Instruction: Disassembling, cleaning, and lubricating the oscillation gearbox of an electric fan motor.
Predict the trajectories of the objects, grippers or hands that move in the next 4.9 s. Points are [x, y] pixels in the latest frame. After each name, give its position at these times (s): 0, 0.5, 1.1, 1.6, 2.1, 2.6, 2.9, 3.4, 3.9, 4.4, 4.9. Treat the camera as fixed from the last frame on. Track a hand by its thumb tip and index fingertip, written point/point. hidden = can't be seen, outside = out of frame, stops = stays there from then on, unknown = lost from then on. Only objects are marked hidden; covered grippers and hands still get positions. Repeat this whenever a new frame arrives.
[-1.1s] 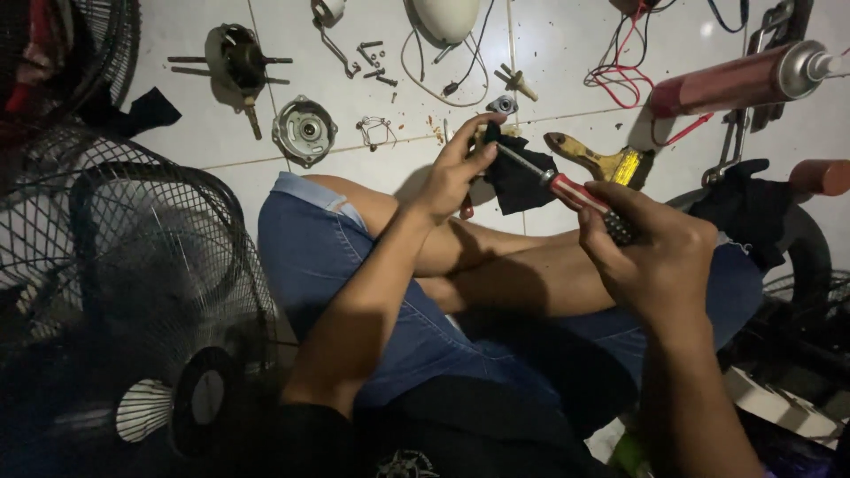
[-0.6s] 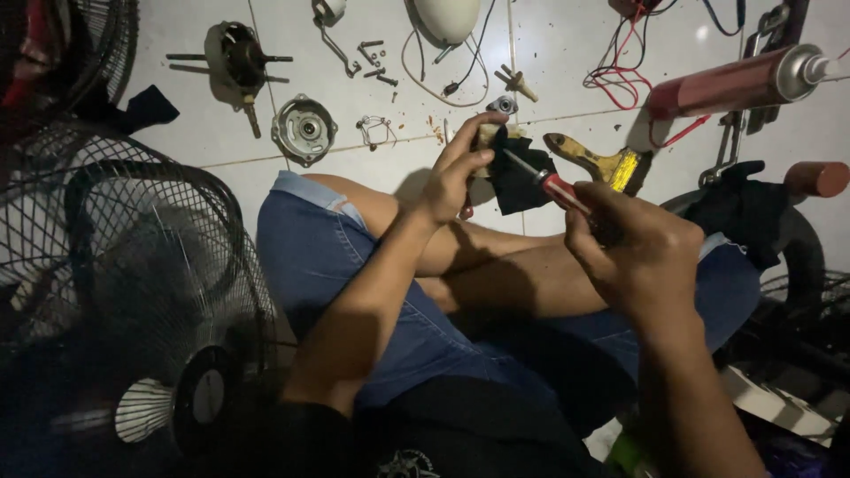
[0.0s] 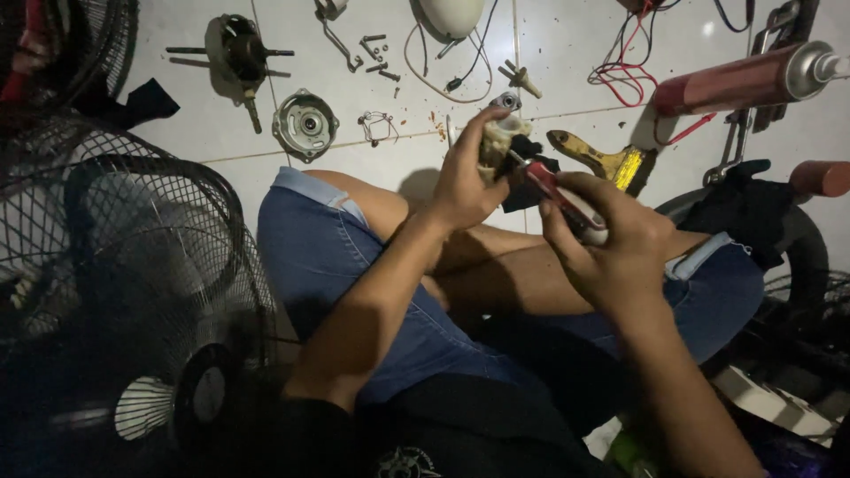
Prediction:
red-handled screwdriver: [549, 183] [547, 203] [578, 226] [543, 220] [555, 229] [540, 210] [545, 209] [626, 168] [571, 137] [554, 169] [554, 134]
cream plastic gearbox housing: [499, 143] [483, 135] [486, 150] [491, 159] [487, 155] [491, 148] [494, 144] [488, 136] [490, 148] [499, 152] [499, 149]
small black cleaning cloth: [525, 174] [524, 169] [521, 163] [519, 164] [516, 160] [518, 157] [518, 157] [518, 155] [520, 154] [527, 151] [529, 151]
left hand: [512, 174]/[507, 110] [508, 156]/[485, 108] [517, 174]/[485, 120] [519, 179]/[492, 131] [517, 173]/[488, 127] [510, 172]/[494, 123] [511, 172]/[500, 120] [509, 167]/[492, 110] [521, 164]/[501, 114] [517, 161]/[513, 121] [508, 159]/[513, 112]
right hand: [552, 206]/[566, 175] [549, 234]/[557, 204] [593, 257]/[614, 228] [540, 251]/[545, 216] [561, 256]/[571, 229] [540, 232]/[546, 206] [545, 234]/[554, 210] [628, 207]/[652, 168] [572, 160]/[584, 141] [557, 202]/[569, 185] [520, 185]/[522, 153]

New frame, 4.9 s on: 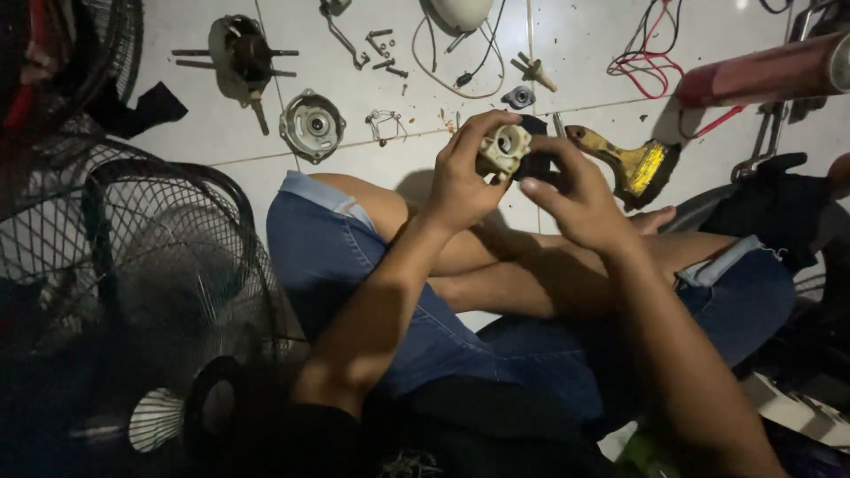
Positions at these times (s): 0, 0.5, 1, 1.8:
cream plastic gearbox housing: [502, 150] [488, 132] [492, 149] [486, 163]
small black cleaning cloth: [535, 150] [533, 149] [552, 159] [547, 130]
left hand: [512, 159]/[516, 113] [504, 144]/[492, 97] [493, 141]/[503, 114] [498, 154]/[500, 140]
right hand: [526, 186]/[528, 151] [564, 164]/[561, 154] [595, 161]/[585, 152] [520, 169]/[520, 152]

